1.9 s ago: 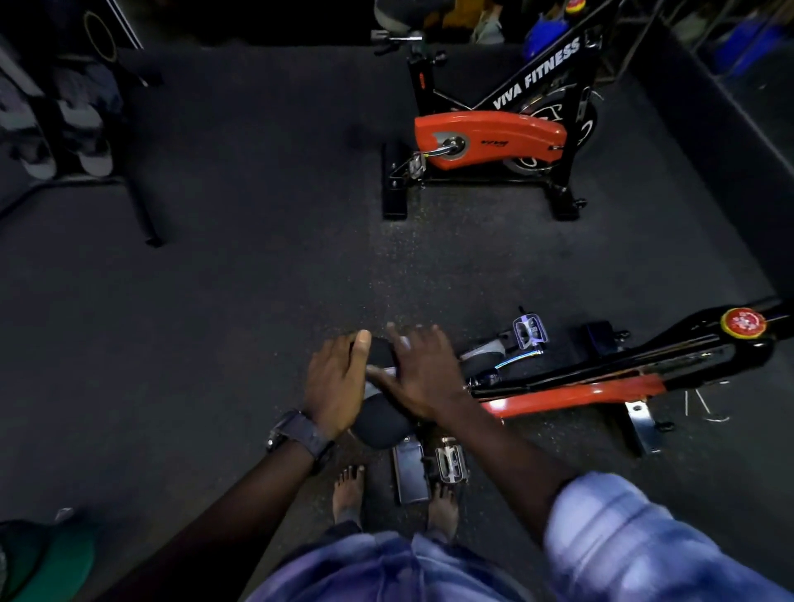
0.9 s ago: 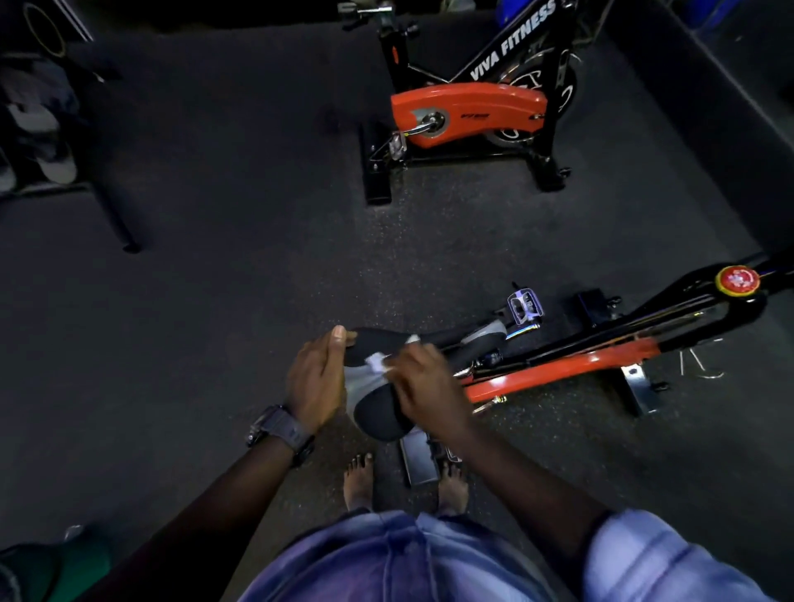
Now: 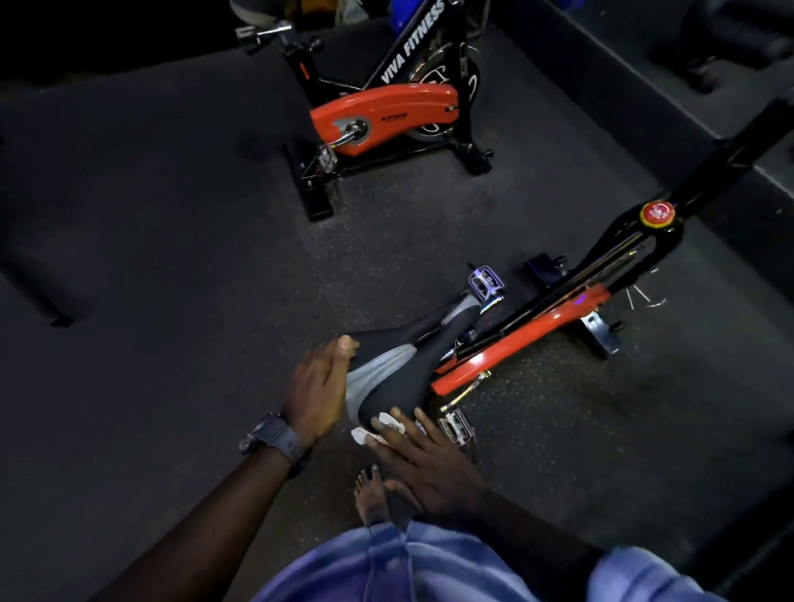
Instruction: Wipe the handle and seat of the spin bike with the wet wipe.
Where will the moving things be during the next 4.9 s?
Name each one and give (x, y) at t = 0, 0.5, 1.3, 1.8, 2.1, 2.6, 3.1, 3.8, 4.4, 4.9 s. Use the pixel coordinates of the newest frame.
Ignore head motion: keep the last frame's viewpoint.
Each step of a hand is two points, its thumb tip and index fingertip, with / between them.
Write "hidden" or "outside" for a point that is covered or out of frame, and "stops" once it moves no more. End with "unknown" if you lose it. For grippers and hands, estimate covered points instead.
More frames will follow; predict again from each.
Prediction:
white wet wipe: (378, 428) (378, 337) (427, 313) (457, 299) (438, 370) (419, 381) (410, 435) (333, 389) (366, 364) (421, 235)
left hand: (341, 338)/(361, 345) (330, 338)/(346, 334) (388, 301)/(390, 315) (421, 279)/(424, 309) (447, 274)/(445, 309) (413, 301)/(423, 326) (401, 333)/(398, 354) (381, 300)/(375, 339) (391, 286)/(394, 329) (392, 158)/(417, 211)
right hand: (385, 476)/(371, 433) (349, 375)/(378, 327) (409, 315)/(427, 323) (430, 325)/(458, 287) (416, 351)/(420, 347) (380, 375)/(424, 372) (390, 442)/(399, 434) (326, 385)/(323, 395) (349, 385)/(367, 361) (418, 226)/(404, 250)

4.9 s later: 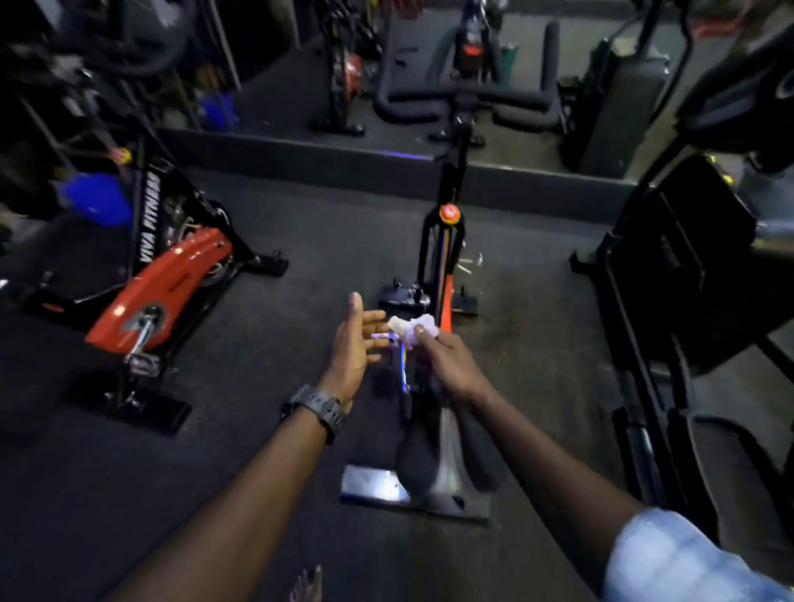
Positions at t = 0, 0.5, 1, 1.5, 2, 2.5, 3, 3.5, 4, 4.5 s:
white wet wipe: (412, 329) (97, 80) outside outside (105, 60) hidden hidden hidden hidden hidden
left hand: (354, 298)/(391, 318) outside/(40, 87) outside outside (75, 22)/(92, 42) (80, 22)/(94, 37) (54, 2)/(87, 26) outside/(84, 21) outside/(80, 21) outside/(93, 24)
right hand: (410, 325)/(404, 349) (84, 71)/(110, 107) outside/(29, 21) outside/(83, 10) (98, 68)/(106, 61) (96, 62)/(96, 57) (80, 65)/(85, 56) (86, 74)/(89, 44) (79, 65)/(81, 44) (102, 80)/(102, 70)

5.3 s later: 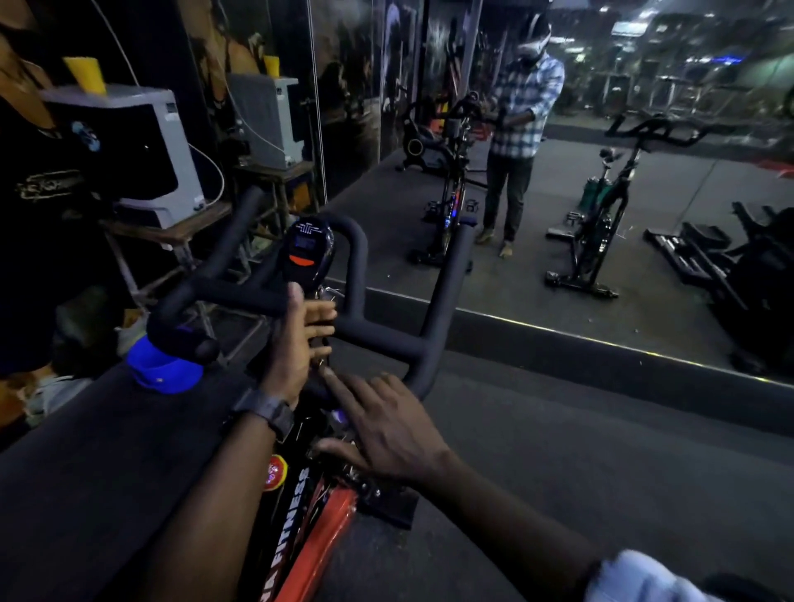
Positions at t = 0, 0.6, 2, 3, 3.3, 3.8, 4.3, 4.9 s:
white wet wipe: (337, 417) (417, 342) (417, 347) (386, 425) (325, 442) (411, 406) (431, 311) (430, 322)
left hand: (290, 285)/(336, 305) (380, 319)/(368, 343) (380, 319)/(365, 345) (372, 313)/(371, 341) (372, 308)/(374, 345) (380, 318)/(368, 346) (383, 325)/(366, 345) (442, 311)/(421, 301)
right hand: (320, 435)/(335, 364) (396, 373)/(399, 326) (400, 408)/(418, 347) (405, 402)/(368, 401) (326, 400)/(295, 396) (429, 395)/(397, 382) (458, 308)/(420, 307) (445, 315)/(412, 318)

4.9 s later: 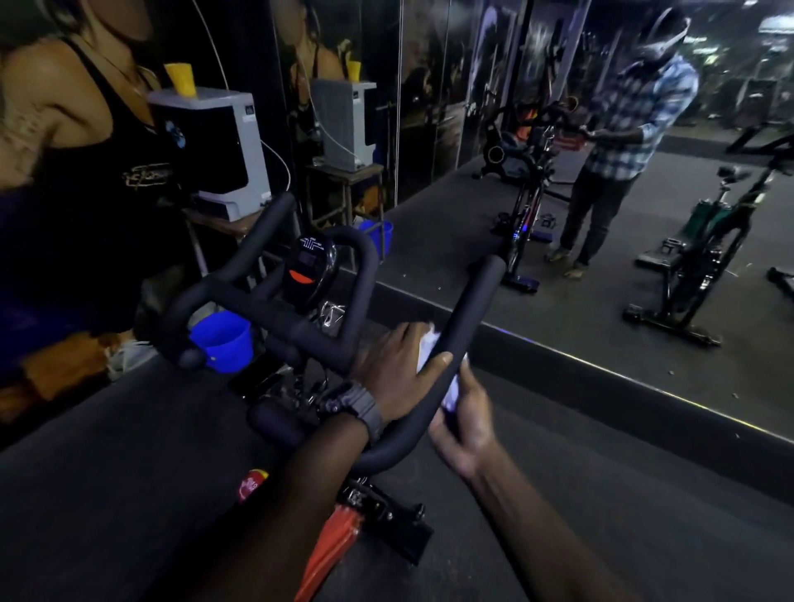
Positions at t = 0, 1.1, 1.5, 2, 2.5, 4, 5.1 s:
white wet wipe: (437, 364) (466, 288) (488, 264) (483, 272) (473, 280) (357, 323) (348, 394)
left hand: (446, 356)/(428, 338) (440, 338)/(423, 322) (439, 337)/(421, 321) (433, 327)/(416, 308) (428, 321)/(411, 305) (307, 308)/(330, 301) (313, 319)/(343, 331)
right hand: (454, 359)/(418, 354) (501, 276)/(467, 279) (474, 306)/(465, 281) (445, 322)/(438, 310) (447, 328)/(435, 305) (326, 347)/(337, 331) (310, 376)/(354, 384)

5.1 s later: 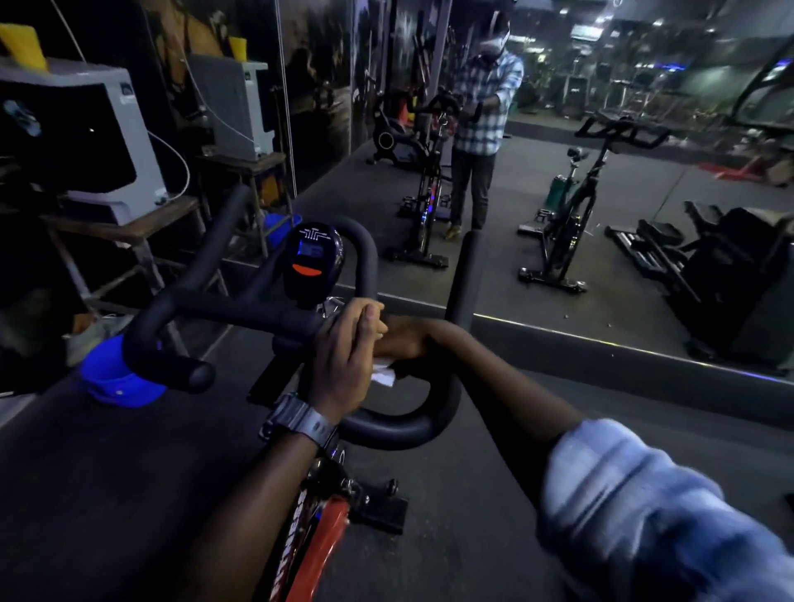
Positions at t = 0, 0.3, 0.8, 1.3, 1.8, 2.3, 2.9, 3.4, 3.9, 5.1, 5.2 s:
white wet wipe: (383, 374) (393, 331) (347, 329) (381, 331) (407, 338) (375, 360) (344, 328) (274, 307) (276, 342) (296, 337) (316, 357)
left hand: (368, 303)/(383, 313) (362, 294)/(368, 304) (297, 280)/(346, 300) (318, 279)/(358, 298) (298, 287)/(341, 300) (275, 290)/(316, 294) (254, 311)/(286, 323) (243, 307)/(273, 316) (220, 318)/(275, 327) (225, 303)/(276, 313) (227, 302)/(279, 315)
right hand: (352, 363)/(379, 366) (404, 360)/(397, 329) (383, 376)/(353, 335) (356, 316)/(375, 357) (415, 356)/(389, 324) (373, 355)/(364, 341) (345, 341)/(344, 337) (284, 344)/(277, 330) (284, 372)/(271, 371) (289, 338)/(302, 331) (314, 338)/(321, 336)

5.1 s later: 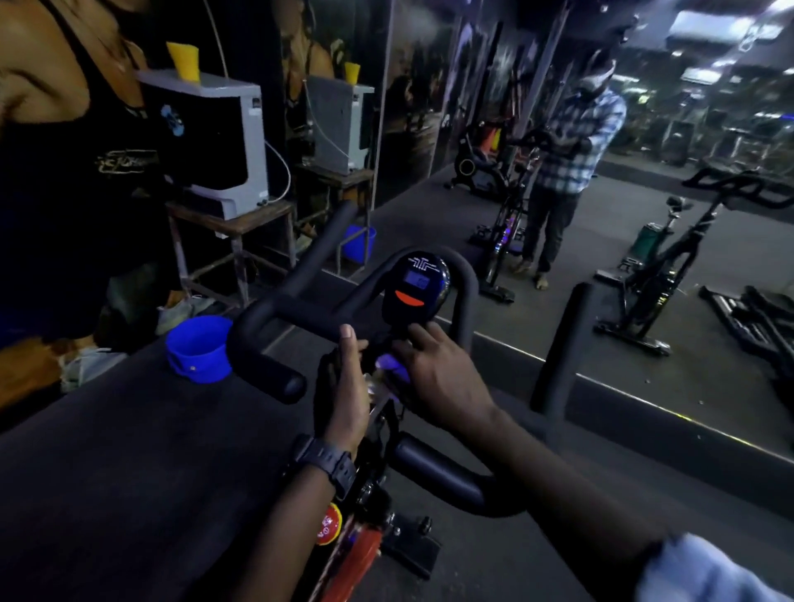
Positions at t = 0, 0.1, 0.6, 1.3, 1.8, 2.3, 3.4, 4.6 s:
white wet wipe: (391, 366) (407, 391) (437, 347) (458, 290) (457, 288) (466, 311) (449, 261) hidden
left hand: (338, 324)/(374, 338) (340, 323)/(375, 340) (364, 296)/(390, 307) (376, 242)/(390, 259) (364, 254)/(384, 263) (372, 253)/(387, 264) (366, 249)/(381, 260) (303, 229)/(340, 252)
right hand: (386, 368)/(395, 360) (409, 372)/(413, 369) (447, 356)/(455, 352) (464, 257)/(464, 254) (457, 231)/(438, 256) (477, 292)/(455, 310) (436, 277)/(425, 251) unknown

